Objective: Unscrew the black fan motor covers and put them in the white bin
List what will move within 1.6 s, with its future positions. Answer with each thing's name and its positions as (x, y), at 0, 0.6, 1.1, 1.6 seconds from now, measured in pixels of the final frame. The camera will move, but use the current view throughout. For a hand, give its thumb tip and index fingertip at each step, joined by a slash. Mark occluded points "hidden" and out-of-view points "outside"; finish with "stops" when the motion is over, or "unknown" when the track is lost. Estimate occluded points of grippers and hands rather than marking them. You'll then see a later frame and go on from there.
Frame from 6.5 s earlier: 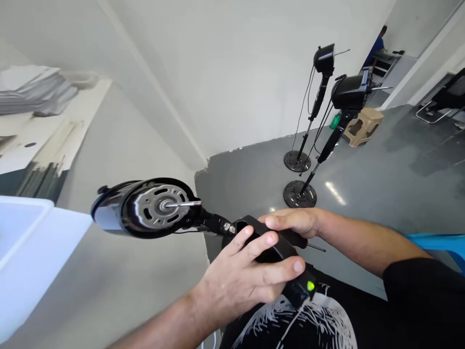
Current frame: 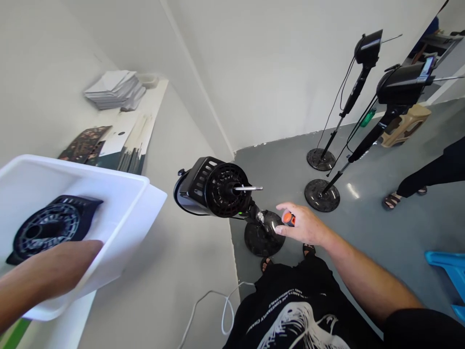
orange and black screwdriver: (288, 218) (295, 230) (281, 262) (294, 246)
right hand: (274, 225)/(275, 213) (282, 240)/(277, 227) (270, 283)/(261, 271) (285, 246)/(281, 249)

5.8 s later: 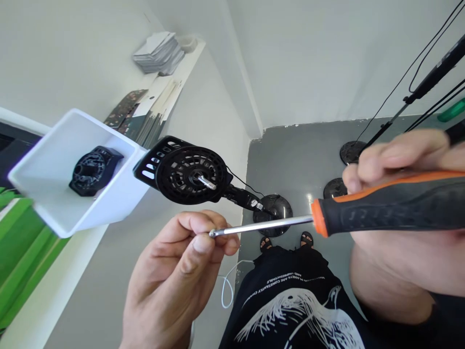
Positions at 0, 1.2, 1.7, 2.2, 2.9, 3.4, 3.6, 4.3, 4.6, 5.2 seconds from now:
orange and black screwdriver: hidden (316, 222) (303, 232) (301, 219) (260, 188) (257, 182) (262, 190) (246, 185) (247, 179) (260, 171)
small silver screw: (213, 234) (212, 213) (225, 222) (210, 198) (181, 165) (177, 164) (177, 166) (157, 175) (154, 178) (172, 177)

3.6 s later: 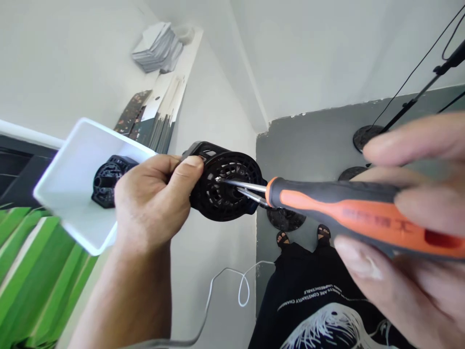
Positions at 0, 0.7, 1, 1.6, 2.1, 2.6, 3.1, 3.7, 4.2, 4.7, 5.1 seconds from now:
black fan motor cover: (222, 182) (217, 189) (219, 193) (221, 192) (222, 190) (222, 191) (220, 192) (223, 192) stops
orange and black screwdriver: (323, 202) (311, 199) (320, 194) (322, 178) (331, 192) (331, 202) (327, 194) (325, 200) (324, 199) (323, 200) (328, 196)
small silver screw: (218, 179) (199, 194) (198, 199) (211, 192) (211, 191) (207, 194) (209, 193) (209, 195) (210, 196) (207, 194) (207, 198)
left hand: (195, 162)/(190, 176) (200, 160)/(198, 179) (205, 160)/(202, 183) (208, 158)/(206, 179) (209, 158)/(208, 177) (210, 159)/(208, 179) (210, 159)/(208, 180) (208, 160)/(206, 179) (208, 158)/(206, 178) (206, 159)/(204, 180) (209, 161)/(207, 180)
right hand: (331, 229)/(334, 238) (338, 236)/(364, 157) (347, 229)/(388, 161) (350, 204)/(380, 145) (356, 201)/(379, 170) (351, 219)/(383, 167) (349, 222)/(381, 151) (348, 217)/(389, 156) (353, 215)/(404, 131) (362, 219)/(388, 143) unknown

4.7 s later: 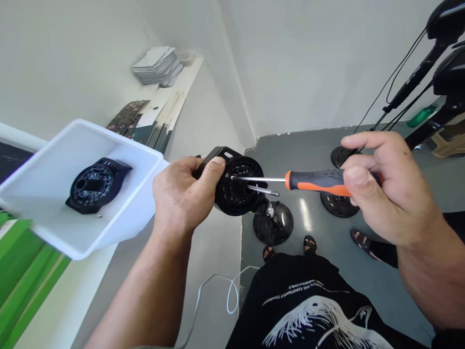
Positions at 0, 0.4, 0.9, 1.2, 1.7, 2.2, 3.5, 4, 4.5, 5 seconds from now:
orange and black screwdriver: (312, 180) (315, 176) (314, 190) (315, 188) (316, 177) (314, 188) (313, 183) (312, 184) (312, 184) (310, 191)
small silver screw: (232, 177) (235, 178) (235, 178) (235, 178) (234, 177) (235, 178) (269, 180) (259, 179) (250, 178) (250, 177)
right hand: (336, 190)/(345, 144) (337, 181)/(358, 143) (332, 207)/(349, 152) (328, 202)/(344, 154) (336, 185)/(349, 151) (333, 203)/(355, 145) (329, 196)/(348, 168) unknown

